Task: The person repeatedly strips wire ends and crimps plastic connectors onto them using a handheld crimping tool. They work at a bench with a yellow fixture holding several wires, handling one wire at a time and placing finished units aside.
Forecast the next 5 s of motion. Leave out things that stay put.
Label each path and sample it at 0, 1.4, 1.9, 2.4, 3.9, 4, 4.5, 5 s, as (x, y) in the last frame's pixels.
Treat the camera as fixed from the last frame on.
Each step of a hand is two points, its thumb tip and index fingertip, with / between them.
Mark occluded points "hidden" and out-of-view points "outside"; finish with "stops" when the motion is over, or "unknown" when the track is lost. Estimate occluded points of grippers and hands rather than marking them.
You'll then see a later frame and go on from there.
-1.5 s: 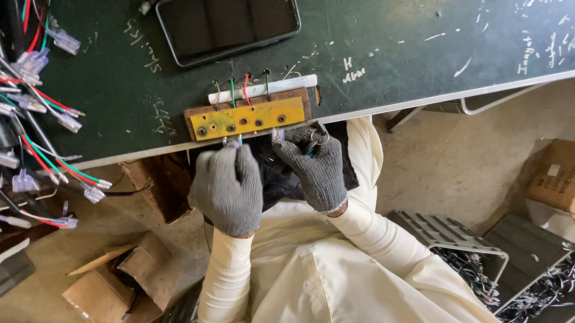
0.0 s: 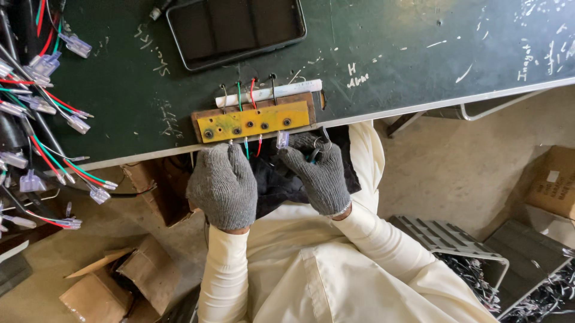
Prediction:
black ignition switch with cable and connectors: (292, 170) (293, 168) (289, 173) (290, 167) (285, 178) (285, 182) stops
black-headed keys on a ring: (322, 142) (273, 197) (292, 209) (278, 203) (301, 222) (301, 221) (309, 222) (308, 223)
left hand: (236, 143)/(229, 149) (292, 207)/(269, 215) (286, 214)/(278, 214) (287, 218)/(269, 205) (301, 239)/(293, 223) (299, 240)/(294, 224) (242, 154)/(237, 156) (257, 143)/(245, 149)
right hand: (284, 152)/(282, 145) (278, 207)/(265, 182) (281, 228)/(285, 222) (272, 220)/(278, 205) (286, 244)/(267, 223) (284, 245)/(265, 218) (280, 244)/(301, 232) (280, 249)/(293, 238)

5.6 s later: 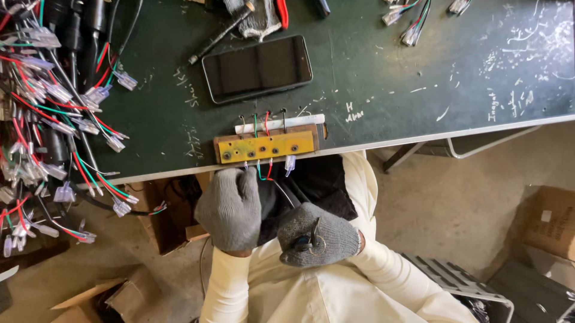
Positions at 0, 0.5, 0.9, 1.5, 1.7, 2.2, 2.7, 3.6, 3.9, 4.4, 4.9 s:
black ignition switch with cable and connectors: (290, 202) (289, 202) (291, 196) (296, 193) (297, 193) (298, 194) (291, 195) (295, 194) (304, 183) (301, 187) (303, 188)
black-headed keys on a ring: (314, 236) (313, 237) (308, 239) (290, 237) (285, 236) (285, 242) (266, 243) (281, 236) (272, 227) (284, 228) (296, 229)
left hand: (256, 169)/(244, 173) (251, 165)/(243, 171) (306, 231)/(294, 218) (300, 240)/(297, 226) (288, 249)/(278, 226) (267, 245)/(278, 225) (262, 236)/(260, 227) (284, 244)/(277, 223) (277, 224)/(262, 227) (191, 231)/(176, 222) (287, 230)/(289, 217)
right hand: (284, 261)/(299, 249) (282, 260)/(298, 250) (288, 254)/(294, 243) (284, 249)/(289, 236) (278, 252)/(292, 238) (284, 249)/(286, 239) (278, 256)/(284, 246) (278, 252)/(278, 238) (268, 232)/(269, 221) (278, 235)/(287, 230) (285, 233)/(288, 224)

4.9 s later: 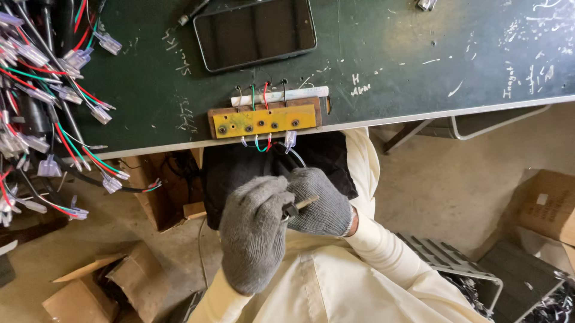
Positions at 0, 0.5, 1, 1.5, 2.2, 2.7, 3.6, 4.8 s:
black ignition switch with cable and connectors: (302, 167) (307, 214) (419, 26) outside stops
black ignition switch with cable and connectors: hidden hidden hidden hidden outside outside outside (370, 193)
left hand: (286, 209)/(287, 196) (304, 208)/(297, 194) (392, 120)/(388, 67) (247, 114)/(224, 87) (182, 110)/(169, 100) (177, 107)/(168, 103) outside (197, 196)/(202, 190)
right hand: (283, 213)/(286, 204) (354, 290)/(328, 246) (462, 143)/(510, 91) (395, 71)/(432, 35) (410, 69)/(414, 58) (405, 72)/(411, 61) (421, 84)/(443, 66) (458, 161)/(453, 167)

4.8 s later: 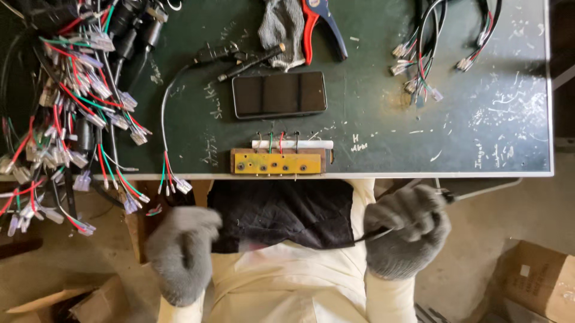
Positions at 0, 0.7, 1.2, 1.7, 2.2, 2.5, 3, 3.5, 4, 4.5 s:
black ignition switch with cable and connectors: (364, 238) (292, 264) (291, 257) (305, 245) (303, 255) (306, 252) (299, 240) (299, 237) (298, 240) (297, 242)
black-headed keys on a ring: (443, 193) (361, 252) (366, 226) (336, 211) (342, 204) (345, 208) (334, 216) stops
left hand: (205, 222)/(211, 218) (261, 209)/(262, 201) (241, 205)/(243, 207) (283, 226)/(281, 221) (286, 232)/(285, 228) (292, 232)/(285, 223) (282, 227)/(285, 219) (287, 234)/(283, 232) (284, 228)/(281, 227) (280, 228)/(279, 227)
right hand: (440, 214)/(437, 219) (335, 271)/(330, 274) (343, 239)/(353, 258) (298, 226)/(294, 217) (312, 214)/(310, 214) (314, 211)/(310, 208) (297, 233)/(298, 209) (291, 233)/(291, 219) (294, 228)/(297, 223) (295, 229)/(296, 222)

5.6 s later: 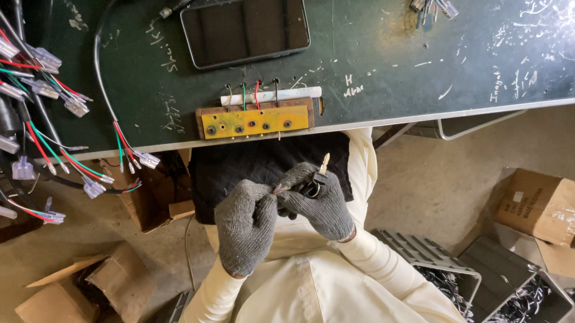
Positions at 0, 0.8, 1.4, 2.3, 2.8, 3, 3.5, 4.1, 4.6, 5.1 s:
black ignition switch with cable and connectors: (289, 208) (285, 223) (286, 211) (283, 197) (274, 177) stops
black-headed keys on a ring: (320, 177) (317, 166) (316, 159) (307, 148) (316, 144) stops
left hand: (270, 193)/(268, 194) (258, 183)/(258, 173) (263, 187)/(261, 184) (259, 183)/(257, 181) (236, 161)/(232, 163) (238, 156)/(234, 160) (241, 158)/(235, 160) (247, 144)/(241, 148) (234, 148)/(230, 156) (259, 159)/(253, 160)
right hand: (280, 194)/(283, 186) (289, 182)/(282, 177) (289, 161)/(274, 160) (279, 149)/(265, 157) (279, 148)/(278, 145) stops

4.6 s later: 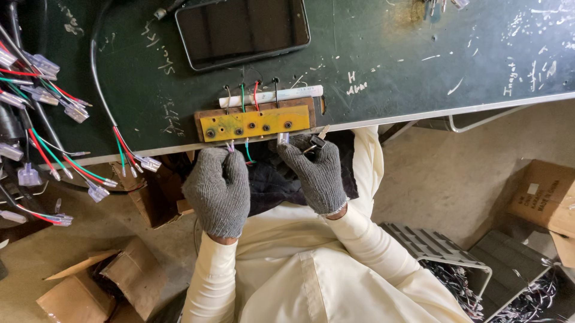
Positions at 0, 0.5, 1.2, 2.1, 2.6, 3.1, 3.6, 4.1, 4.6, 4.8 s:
black ignition switch with cable and connectors: (277, 175) (278, 175) (282, 171) (268, 184) (271, 177) (278, 165) (285, 168) (290, 160) (290, 168) (275, 185)
black-headed keys on a ring: (317, 142) (317, 142) (314, 140) (321, 174) (302, 191) (285, 195) (285, 207) (273, 205) hidden hidden
left hand: (235, 149)/(232, 156) (261, 159)/(254, 161) (264, 149)/(254, 159) (236, 146)/(230, 151) (304, 210)/(286, 203) (294, 213)/(274, 215) (291, 210)/(279, 195) (270, 210)/(265, 201) (276, 216)/(284, 197) (309, 248)/(302, 206)
right hand: (284, 147)/(278, 145) (283, 148)/(279, 144) (280, 148)/(276, 144) (307, 184)/(288, 179) (294, 241)/(263, 175) (275, 214)/(281, 206) (273, 214)/(271, 203) (278, 206)/(281, 196) (282, 221)/(290, 214) (294, 241)/(291, 224)

